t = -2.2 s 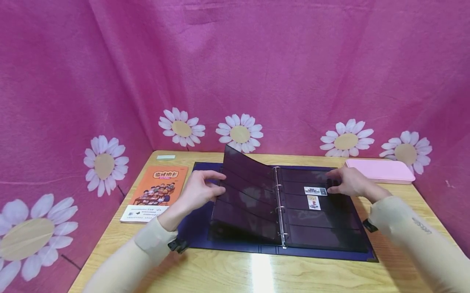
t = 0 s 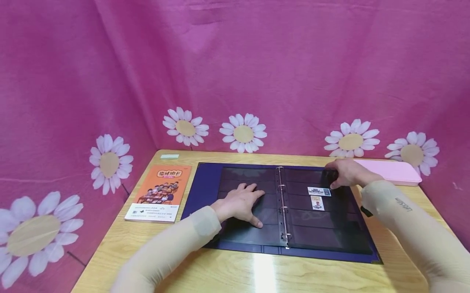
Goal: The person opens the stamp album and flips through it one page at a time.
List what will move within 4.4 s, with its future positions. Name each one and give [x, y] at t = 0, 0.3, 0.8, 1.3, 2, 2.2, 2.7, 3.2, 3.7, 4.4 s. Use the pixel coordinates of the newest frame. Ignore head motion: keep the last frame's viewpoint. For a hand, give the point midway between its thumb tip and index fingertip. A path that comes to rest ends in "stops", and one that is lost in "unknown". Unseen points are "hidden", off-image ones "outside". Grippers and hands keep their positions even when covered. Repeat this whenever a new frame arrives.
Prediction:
black album page with two white stamps: [324, 209] [324, 209] [324, 209] [325, 208] [324, 208] [324, 207] [326, 202] [324, 189] [312, 182] [296, 180]
right hand: [328, 177] [328, 175] [328, 170] [332, 167] [337, 166] [338, 170] [343, 177] [333, 154] [315, 149] [301, 147]

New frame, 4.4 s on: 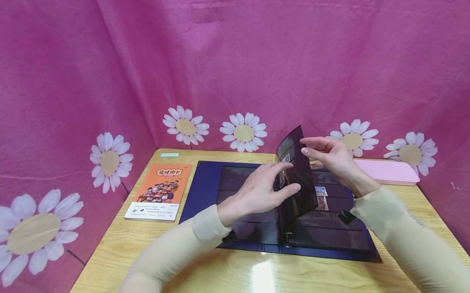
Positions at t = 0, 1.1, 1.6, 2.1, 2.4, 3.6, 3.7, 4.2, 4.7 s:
black album page with two white stamps: [297, 179] [267, 186] [251, 196] [249, 203] stops
left hand: [295, 175] [262, 171] [233, 182] [225, 200] [233, 195] [268, 206] unknown
right hand: [302, 146] [325, 168] [329, 177] [331, 180] [331, 180] [327, 177] [327, 177] [326, 171] [328, 165]

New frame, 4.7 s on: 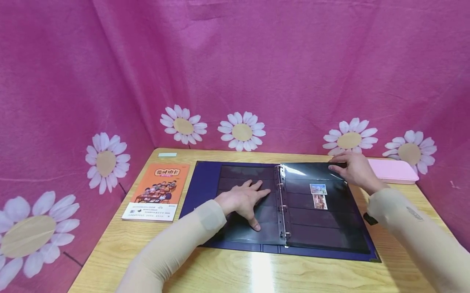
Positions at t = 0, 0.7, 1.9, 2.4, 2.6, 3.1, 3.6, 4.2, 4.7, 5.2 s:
black album page with two colorful picture stamps: [322, 206] [323, 205] [319, 186] [314, 183] [309, 181] [296, 182] [284, 177] [269, 185] [261, 196] [245, 201]
right hand: [327, 164] [338, 184] [328, 152] [320, 150] [313, 149] [293, 150] [287, 155] [301, 162] [324, 180] [325, 182]

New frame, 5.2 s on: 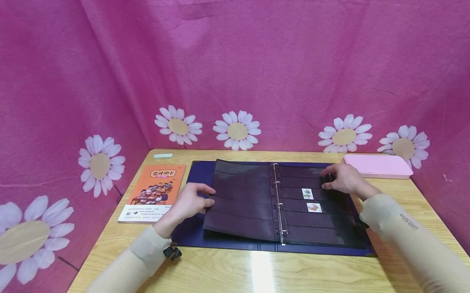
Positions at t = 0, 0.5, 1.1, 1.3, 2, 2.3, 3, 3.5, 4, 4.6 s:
left hand: [219, 195] [220, 200] [258, 188] [263, 194] [263, 201] stops
right hand: [321, 179] [321, 180] [322, 180] [321, 177] [322, 176] [321, 176] [322, 176] [320, 173] [333, 177] [337, 184]

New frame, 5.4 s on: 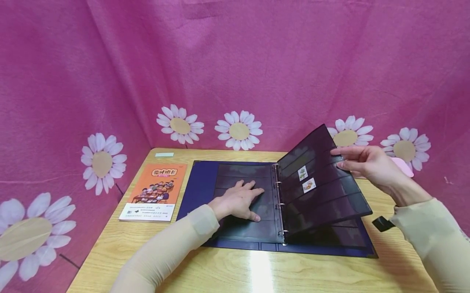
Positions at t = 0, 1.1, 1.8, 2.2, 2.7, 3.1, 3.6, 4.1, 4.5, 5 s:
black album page with two floral stamps: [320, 184] [298, 176] [287, 171] [281, 178] [261, 187] [245, 198] [244, 202] stops
black album page with one red stamp: [331, 234] [331, 234] [331, 234] [331, 234] [331, 234] [331, 234] [331, 234] [331, 234] [331, 234] [323, 207]
left hand: [264, 201] [288, 183] [309, 182] [298, 179] [253, 173] [224, 189] [219, 202] [249, 189] [264, 195] [263, 195]
right hand: [332, 159] [302, 151] [292, 152] [301, 150] [322, 180] [323, 185] [324, 185] [325, 181] [324, 176] [323, 175]

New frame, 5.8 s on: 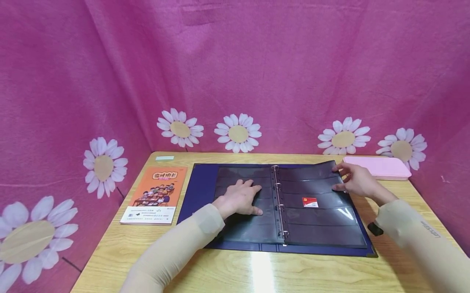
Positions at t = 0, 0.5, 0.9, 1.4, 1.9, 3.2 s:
black album page with one red stamp: [319, 204] [318, 202] [319, 198] [305, 182] [288, 181] [270, 185]
right hand: [330, 178] [333, 180] [331, 167] [309, 144] [285, 143] [310, 194]

